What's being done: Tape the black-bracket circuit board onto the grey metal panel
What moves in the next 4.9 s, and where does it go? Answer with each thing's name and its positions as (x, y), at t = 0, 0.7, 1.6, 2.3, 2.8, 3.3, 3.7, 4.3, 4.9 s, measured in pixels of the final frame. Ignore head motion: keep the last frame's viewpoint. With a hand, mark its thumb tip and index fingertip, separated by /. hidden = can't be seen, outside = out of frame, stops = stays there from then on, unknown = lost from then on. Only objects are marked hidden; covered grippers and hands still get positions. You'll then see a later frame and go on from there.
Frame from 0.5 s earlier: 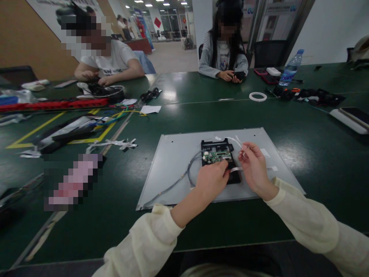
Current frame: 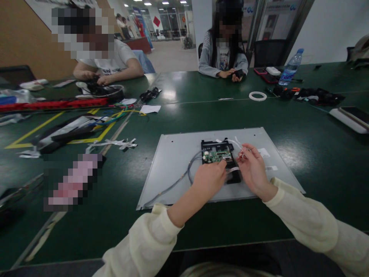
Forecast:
white tape strip: (231, 141) (229, 140) (228, 145) (230, 146) (236, 146) (235, 146) (233, 147) (230, 146) (228, 145)
white tape strip: (241, 149) (243, 139) (242, 145) (241, 144) (240, 145) (240, 145) (240, 148) (237, 148) (244, 150)
left hand: (223, 171)/(223, 169) (209, 140)/(210, 140) (223, 146)/(225, 142) (231, 148)/(224, 143) (234, 152)/(230, 140) (233, 150)/(228, 135) (235, 151)/(227, 133) (232, 151)/(226, 143) (220, 138)/(219, 133)
right hand: (243, 149)/(245, 147) (238, 143)/(241, 140) (237, 151)/(237, 149) (239, 154)/(237, 148) (239, 157)/(238, 149) (238, 155)/(237, 148) (239, 156)/(236, 149) (239, 156)/(234, 153) (240, 144)/(234, 139)

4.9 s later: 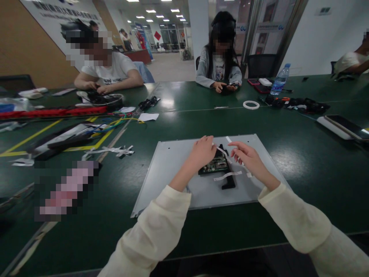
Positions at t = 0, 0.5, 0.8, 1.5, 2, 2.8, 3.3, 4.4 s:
white tape strip: (238, 156) (222, 154) (212, 161) (207, 162) (192, 162) (191, 159) (186, 162) (188, 164)
left hand: (215, 145)/(215, 141) (203, 147)/(207, 150) (208, 156)/(208, 156) (200, 156)/(201, 156) (188, 153)/(190, 152) (183, 158)/(182, 151) (180, 175)/(184, 169) (179, 174)/(189, 163)
right hand: (234, 151)/(228, 146) (225, 159)/(223, 142) (220, 168)/(219, 145) (218, 171)/(211, 168) (199, 173)/(192, 171) (199, 170)/(191, 166) (194, 176)/(186, 171) (193, 178)/(186, 176)

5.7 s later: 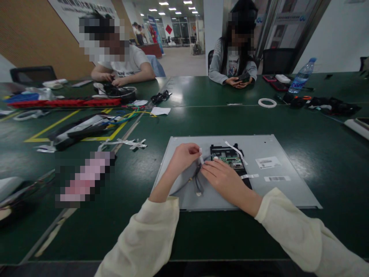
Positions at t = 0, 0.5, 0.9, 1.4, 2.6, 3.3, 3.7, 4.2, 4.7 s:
grey metal panel: (231, 170) (231, 170) (231, 170) (231, 170) (231, 167) (281, 159) (310, 156) (320, 156) (331, 155)
circuit board in black bracket with grey cables: (228, 160) (228, 160) (228, 160) (228, 160) (229, 158) (271, 145) (300, 145) (308, 143) (323, 145)
white tape strip: (246, 176) (246, 176) (246, 176) (246, 176) (246, 176) (275, 159) (301, 158) (310, 158) (324, 160)
white tape strip: (237, 151) (237, 151) (237, 151) (237, 151) (237, 151) (283, 140) (315, 141) (323, 140) (339, 143)
white tape strip: (202, 160) (203, 162) (204, 163) (203, 162) (204, 156) (250, 133) hidden hidden hidden
left hand: (201, 154)/(201, 154) (202, 156)/(202, 157) (202, 155)/(202, 158) (202, 154)/(201, 156) (191, 143)/(192, 145) (193, 147)/(193, 148) (195, 148)/(193, 148) (196, 150)/(195, 149) (198, 153)/(198, 152)
right hand: (208, 177)/(200, 172) (208, 179)/(202, 175) (208, 180)/(202, 175) (208, 182)/(201, 176) (198, 202)/(187, 186) (233, 152)/(232, 142) (257, 140)/(260, 133) (268, 139)/(276, 131) (281, 135)/(292, 130)

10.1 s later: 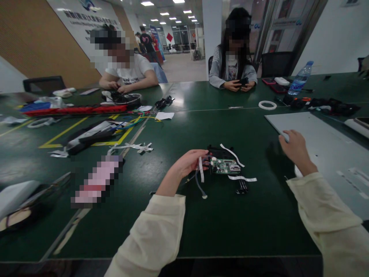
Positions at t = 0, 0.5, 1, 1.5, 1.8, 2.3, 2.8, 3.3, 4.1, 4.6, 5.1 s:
white tape strip: (242, 178) (234, 178) (234, 178) (234, 178) (234, 178) (234, 178) (243, 174) (224, 167) (206, 164) (211, 171) (214, 172)
white tape strip: (201, 169) (201, 169) (211, 157) (213, 165) (205, 175) (197, 168) (198, 169) (208, 177) (200, 171) (204, 176) (205, 177)
left hand: (210, 153)/(211, 154) (204, 149)/(209, 153) (208, 139)/(221, 144) (212, 147)/(207, 137) (217, 153)/(215, 141) (214, 152)/(217, 148) (214, 156)/(218, 155) (223, 161)/(227, 155) (219, 157)/(221, 148) (228, 169)/(231, 155) (228, 173)/(231, 157)
right hand: (275, 135)/(275, 130) (231, 166)/(224, 155) (221, 166)/(214, 157) (216, 168)/(215, 174) (206, 179)/(213, 186) (239, 162)/(239, 167) (244, 178)/(246, 178) (220, 169)/(219, 172) (233, 151)/(236, 156) (236, 157)/(240, 160) (235, 158)/(237, 157)

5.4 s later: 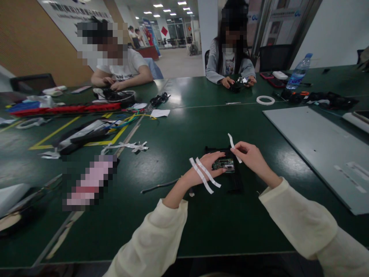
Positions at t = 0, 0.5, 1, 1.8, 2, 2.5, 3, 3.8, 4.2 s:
grey metal panel: (327, 148) (327, 148) (327, 148) (328, 148) (328, 149) (305, 145) (264, 150) (225, 162) (226, 163)
circuit board in black bracket with grey cables: (223, 163) (223, 163) (223, 163) (223, 164) (223, 163) (226, 158) (220, 144) (216, 150) (218, 154)
white tape strip: (208, 173) (212, 179) (206, 178) (204, 176) (203, 176) (199, 171) (194, 167) (196, 166) (200, 169)
white tape strip: (234, 148) (216, 164) (210, 164) (205, 160) (205, 159) (201, 155) (192, 151) (196, 152) (201, 155)
white tape strip: (201, 176) (204, 181) (199, 180) (196, 176) (195, 176) (192, 173) (185, 170) (189, 171) (193, 171)
left hand: (225, 171)/(228, 154) (227, 177)/(233, 148) (229, 187)/(229, 149) (219, 175)/(227, 151) (219, 174)/(228, 150) (221, 169)/(224, 144) (216, 160)/(216, 135) (215, 161)/(215, 139) (217, 165)/(218, 142)
right hand: (232, 150)/(233, 153) (217, 167)/(219, 173) (234, 149)/(234, 158) unknown

